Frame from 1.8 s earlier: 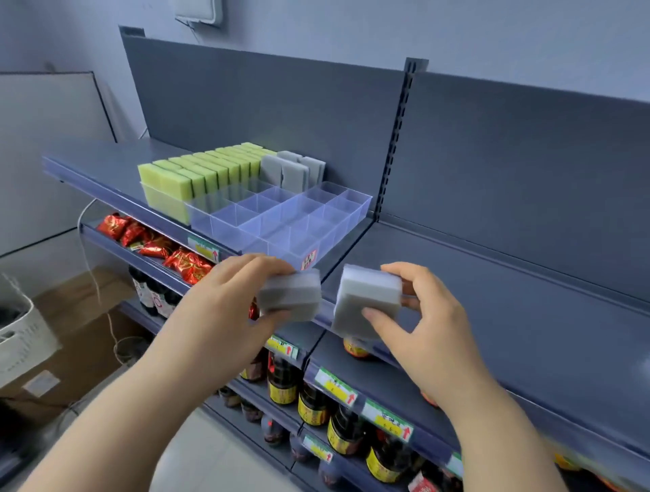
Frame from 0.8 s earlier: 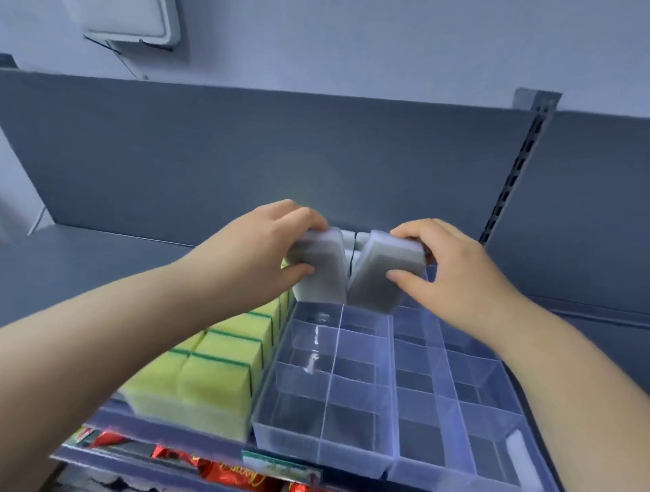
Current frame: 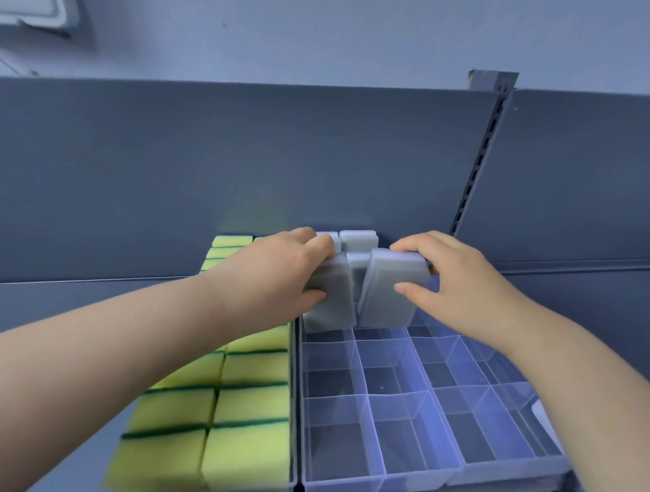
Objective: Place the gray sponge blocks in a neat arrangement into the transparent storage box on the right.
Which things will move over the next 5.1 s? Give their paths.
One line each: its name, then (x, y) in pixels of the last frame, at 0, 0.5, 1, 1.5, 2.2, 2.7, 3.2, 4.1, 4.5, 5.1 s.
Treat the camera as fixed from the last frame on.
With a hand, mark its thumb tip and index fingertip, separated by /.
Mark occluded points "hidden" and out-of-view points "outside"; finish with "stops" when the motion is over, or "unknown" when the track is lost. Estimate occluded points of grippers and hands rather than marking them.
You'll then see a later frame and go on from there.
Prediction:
gray sponge block: (330, 294) (327, 304) (332, 312) (332, 311) (333, 312) (328, 311) stops
gray sponge block: (392, 289) (389, 290) (392, 293) (380, 302) (379, 308) (374, 305) (369, 302) stops
left hand: (330, 282)/(332, 249) (327, 296)/(330, 264) (331, 318)/(333, 283) (325, 303)/(327, 289) (327, 300)/(331, 290) (428, 327)/(433, 291) outside outside outside outside
right hand: (395, 281)/(386, 249) (391, 282)/(381, 248) (395, 286)/(384, 254) (379, 296)/(369, 264) (374, 306)/(366, 267) (455, 344)/(438, 286) outside outside outside outside

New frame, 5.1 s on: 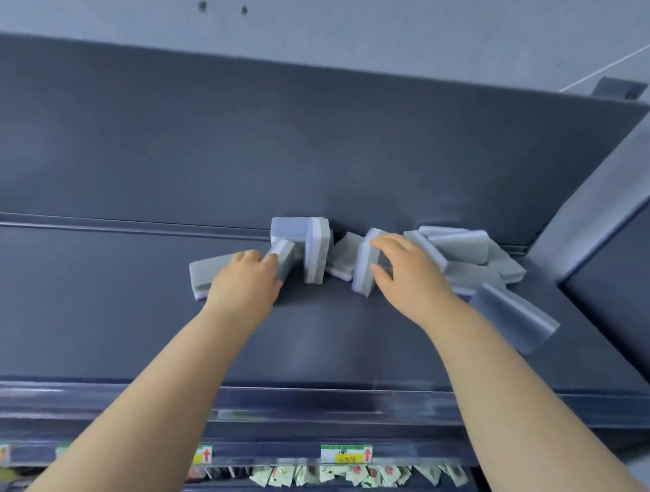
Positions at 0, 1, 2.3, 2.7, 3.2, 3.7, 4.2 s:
gray sponge block: (281, 260) (288, 273) outside outside outside outside outside
gray sponge block: (368, 262) (331, 271) (179, 478) outside outside outside outside
left hand: (276, 278)/(268, 260) (274, 292)/(280, 241) outside outside outside outside outside
right hand: (375, 259)/(369, 236) (323, 261)/(324, 232) outside/(139, 475) outside outside outside outside

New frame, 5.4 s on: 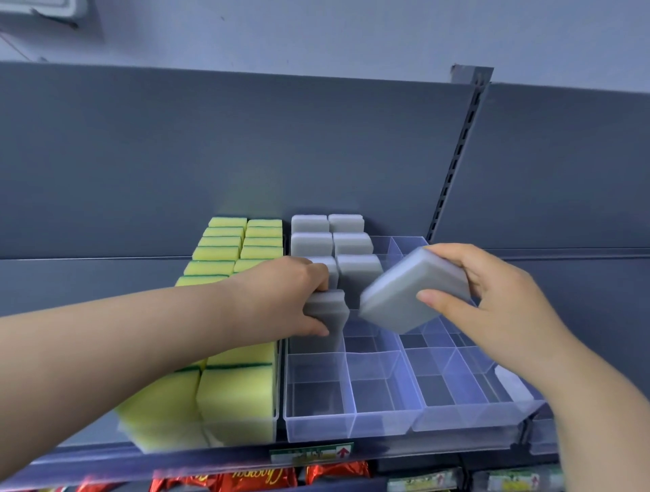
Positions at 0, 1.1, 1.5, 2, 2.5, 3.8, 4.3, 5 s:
gray sponge block: (323, 321) (319, 320) (319, 318) (307, 313) stops
gray sponge block: (413, 291) (373, 319) (371, 319) stops
left hand: (335, 324)/(328, 286) (331, 325)/(337, 272) (333, 315)/(340, 265) (328, 315)/(336, 265) (485, 353)/(444, 313) outside outside outside
right hand: (420, 295)/(417, 254) (357, 320)/(348, 264) (353, 317)/(345, 262) (359, 325)/(346, 262) (486, 355)/(463, 283) outside outside outside

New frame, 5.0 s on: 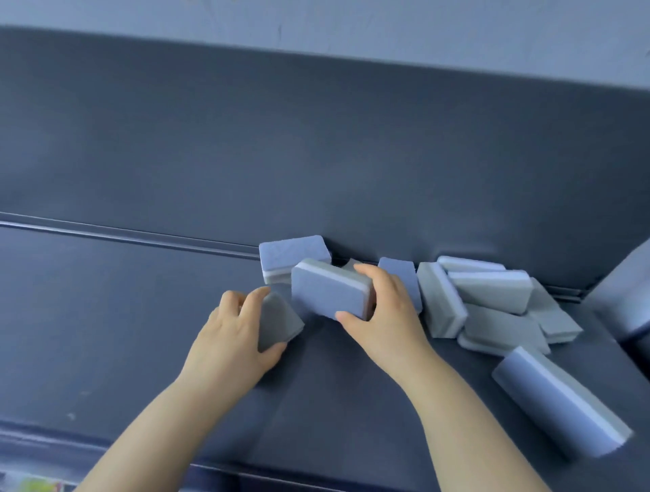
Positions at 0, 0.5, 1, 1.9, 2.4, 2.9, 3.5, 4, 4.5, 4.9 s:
gray sponge block: (276, 321) (346, 316) (377, 322) (46, 403) hidden outside outside outside outside outside
gray sponge block: (331, 291) (415, 324) (420, 345) (197, 365) outside outside outside outside outside outside
left hand: (282, 340)/(267, 287) (366, 342)/(344, 279) (375, 340)/(374, 293) (84, 421)/(63, 376) unknown
right hand: (340, 309)/(353, 260) (410, 325)/(425, 310) (410, 351)/(426, 316) (184, 392)/(199, 358) outside outside outside outside outside outside

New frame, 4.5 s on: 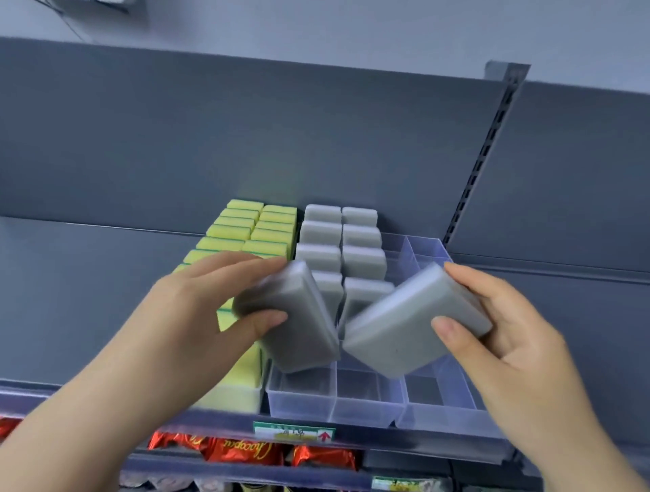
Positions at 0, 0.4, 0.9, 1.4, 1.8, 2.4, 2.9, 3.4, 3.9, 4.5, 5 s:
gray sponge block: (289, 318) (294, 341) (310, 357) (310, 357) (310, 361) (301, 358) (301, 358) hidden hidden hidden hidden
gray sponge block: (416, 321) (410, 327) (404, 331) (380, 352) (372, 362) (372, 364) hidden hidden hidden hidden hidden
left hand: (281, 323)/(296, 269) (296, 340)/(312, 293) (303, 376)/(314, 331) (302, 372)/(312, 325) (314, 364)/(317, 328) (309, 275)/(306, 279) (460, 337)/(452, 301) outside outside outside outside
right hand: (429, 319)/(446, 266) (435, 340)/(432, 277) (423, 340)/(419, 276) (378, 352)/(368, 307) (359, 363)/(347, 309) (377, 278)/(364, 261) (488, 336)/(460, 298) outside outside outside outside

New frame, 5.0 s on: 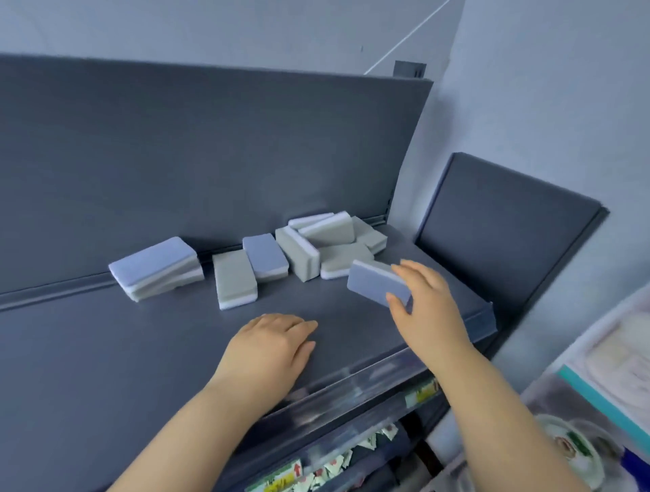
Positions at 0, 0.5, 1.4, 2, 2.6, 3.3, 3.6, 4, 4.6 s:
gray sponge block: (379, 284) (345, 302) (223, 311) (165, 320) (161, 319) (155, 444) outside outside hidden
gray sponge block: (235, 278) (235, 278) (235, 278) (239, 305) (231, 322) (222, 407) outside outside hidden
left hand: (310, 346)/(314, 343) (340, 283)/(329, 259) (222, 304)/(221, 270) (150, 310)/(148, 279) (142, 315)/(140, 265) outside/(144, 437) outside unknown
right hand: (389, 290)/(395, 259) (351, 333)/(353, 294) (263, 290)/(253, 282) (230, 303)/(210, 259) (197, 332)/(210, 278) (207, 447)/(187, 399) outside unknown

